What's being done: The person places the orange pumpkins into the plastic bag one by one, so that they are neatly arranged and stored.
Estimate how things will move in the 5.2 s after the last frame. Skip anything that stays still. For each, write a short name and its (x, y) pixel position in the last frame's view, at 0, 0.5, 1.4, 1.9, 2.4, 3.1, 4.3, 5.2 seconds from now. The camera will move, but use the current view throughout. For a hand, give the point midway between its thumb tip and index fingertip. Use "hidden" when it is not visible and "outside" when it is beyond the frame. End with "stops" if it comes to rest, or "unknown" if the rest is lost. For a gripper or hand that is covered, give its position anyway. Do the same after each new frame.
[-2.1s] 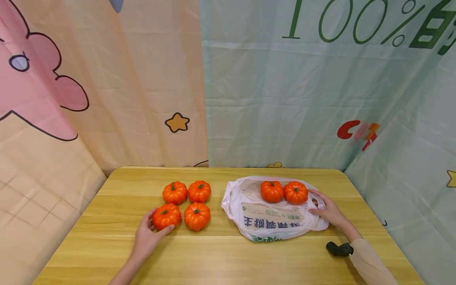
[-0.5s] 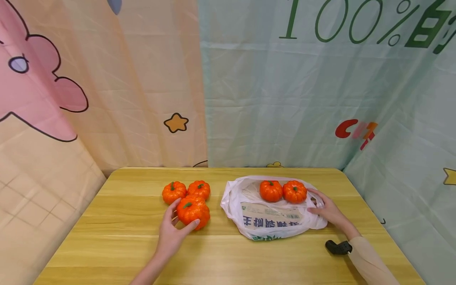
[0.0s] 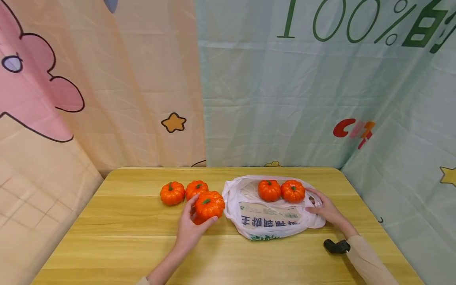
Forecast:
small orange pumpkin: (209, 206) (228, 205) (242, 194) (247, 192) stops
left hand: (206, 206) (224, 204) (241, 193) (246, 191) (246, 193) stops

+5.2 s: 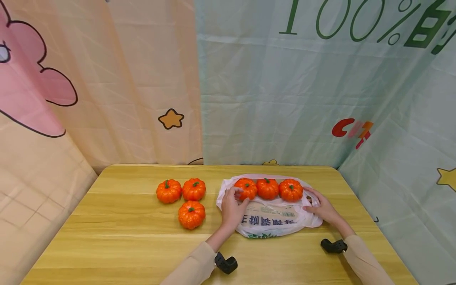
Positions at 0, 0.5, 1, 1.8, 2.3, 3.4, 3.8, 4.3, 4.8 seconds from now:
left hand: (244, 196) (238, 195) (219, 196) (169, 186) (161, 189) stops

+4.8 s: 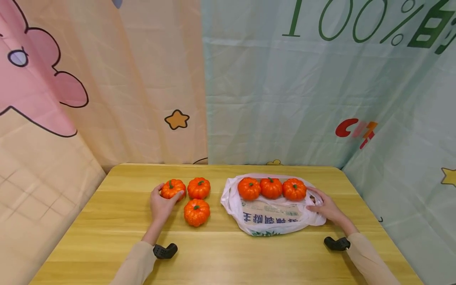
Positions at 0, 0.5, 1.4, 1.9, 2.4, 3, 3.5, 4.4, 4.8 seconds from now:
small orange pumpkin: (173, 190) (170, 188) (174, 176) (193, 177) (217, 183) (250, 196) (267, 205) (290, 207) (294, 208)
left hand: (169, 189) (165, 186) (170, 175) (190, 177) (216, 183) (250, 195) (267, 202) (290, 205) (295, 207)

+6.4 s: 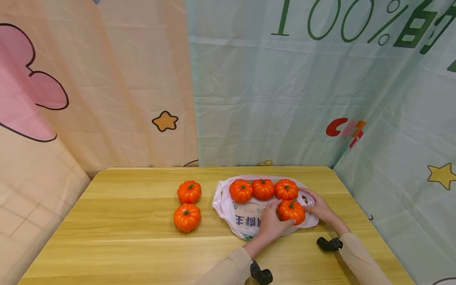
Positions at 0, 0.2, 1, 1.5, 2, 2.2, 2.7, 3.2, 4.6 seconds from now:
left hand: (289, 212) (286, 211) (264, 205) (244, 203) (223, 205) (212, 206) (186, 205) (185, 212) (186, 216)

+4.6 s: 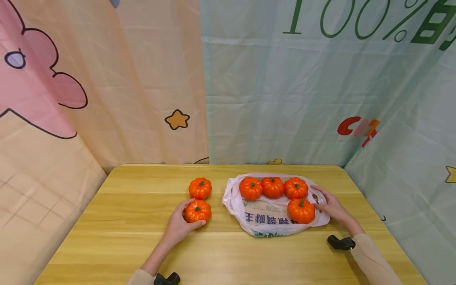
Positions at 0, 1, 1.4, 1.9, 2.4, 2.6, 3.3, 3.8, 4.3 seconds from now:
small orange pumpkin: (198, 212) (197, 212) (197, 212) (208, 207) (230, 204) (239, 203) (267, 203) (272, 205) (275, 207)
left hand: (197, 212) (197, 211) (197, 210) (207, 205) (231, 202) (239, 202) (268, 202) (274, 203) (277, 205)

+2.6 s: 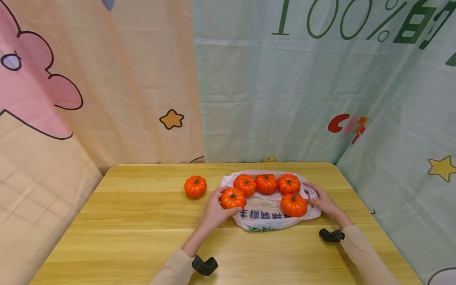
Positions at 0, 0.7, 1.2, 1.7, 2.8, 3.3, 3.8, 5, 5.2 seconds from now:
small orange pumpkin: (233, 199) (261, 199) (266, 201) (269, 203) stops
left hand: (233, 198) (262, 197) (268, 199) (270, 201) (267, 206) (267, 205) (262, 204) (215, 182) (207, 180)

